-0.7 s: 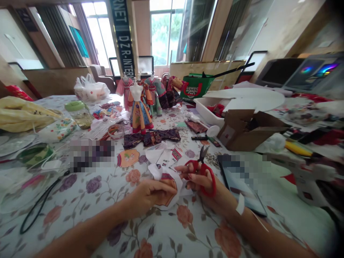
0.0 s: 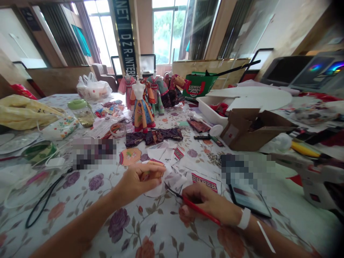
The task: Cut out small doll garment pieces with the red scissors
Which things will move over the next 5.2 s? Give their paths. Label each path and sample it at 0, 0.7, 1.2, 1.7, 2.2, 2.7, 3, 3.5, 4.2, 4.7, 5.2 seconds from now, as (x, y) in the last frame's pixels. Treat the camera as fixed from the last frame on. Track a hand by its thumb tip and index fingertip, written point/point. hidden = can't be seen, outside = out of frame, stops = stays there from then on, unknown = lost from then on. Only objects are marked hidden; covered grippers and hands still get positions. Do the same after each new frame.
red-handled scissors: (189, 202) (190, 207) (189, 208) (189, 208) (189, 210) (189, 209) (189, 210) (189, 210) (190, 202) (187, 203) (185, 204)
left hand: (161, 180)/(166, 172) (161, 191)/(170, 183) (161, 191)/(169, 184) (161, 194)/(171, 187) (159, 196)/(171, 189) (161, 195)/(171, 189) (161, 197)/(172, 189) (160, 197)/(172, 190) (160, 176)/(165, 170) (163, 174)/(163, 168) (161, 175)/(161, 173)
right hand: (179, 212)/(196, 213) (180, 217)/(191, 219) (181, 218)/(191, 224) (180, 220)/(195, 221) (180, 220)/(197, 219) (180, 221)/(197, 218) (180, 221)/(197, 219) (181, 222)/(196, 220) (179, 209)/(194, 213) (174, 208)/(189, 217) (170, 208)/(185, 214)

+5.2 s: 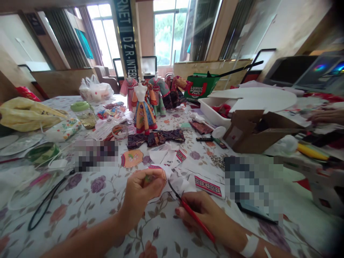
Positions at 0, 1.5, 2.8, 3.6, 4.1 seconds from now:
red-handled scissors: (189, 209) (197, 200) stops
white fabric with orange garment print: (156, 180) (169, 178) stops
left hand: (164, 178)/(163, 176) (175, 177)/(174, 167) stops
right hand: (173, 212)/(188, 219) (180, 196)/(193, 210) stops

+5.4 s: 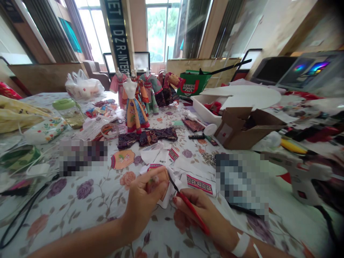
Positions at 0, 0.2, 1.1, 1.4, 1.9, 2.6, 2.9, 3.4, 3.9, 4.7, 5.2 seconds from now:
left hand: (164, 181)/(164, 169) (163, 181)/(164, 168) (166, 183)/(165, 169) (166, 183)/(165, 168) (167, 183)/(164, 168) (170, 185)/(165, 169) (169, 186)/(164, 169) (169, 185)/(164, 169) (169, 184)/(164, 168) (170, 186)/(165, 170) (163, 174)/(162, 167)

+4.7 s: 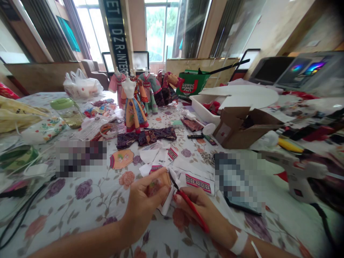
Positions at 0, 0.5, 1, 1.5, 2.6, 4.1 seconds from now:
red-handled scissors: (186, 200) (184, 202) (182, 203) (181, 205) stops
white fabric with orange garment print: (161, 186) (157, 180) (155, 181) stops
left hand: (168, 185)/(164, 169) (162, 173)/(161, 166) (159, 182)/(164, 172) (158, 181)/(164, 168) (155, 185)/(163, 170) (157, 181)/(162, 167)
right hand: (170, 194)/(182, 211) (169, 202)/(181, 218) (168, 209)/(183, 219) (167, 209)/(184, 219) (167, 212)/(183, 224) (167, 211)/(181, 223)

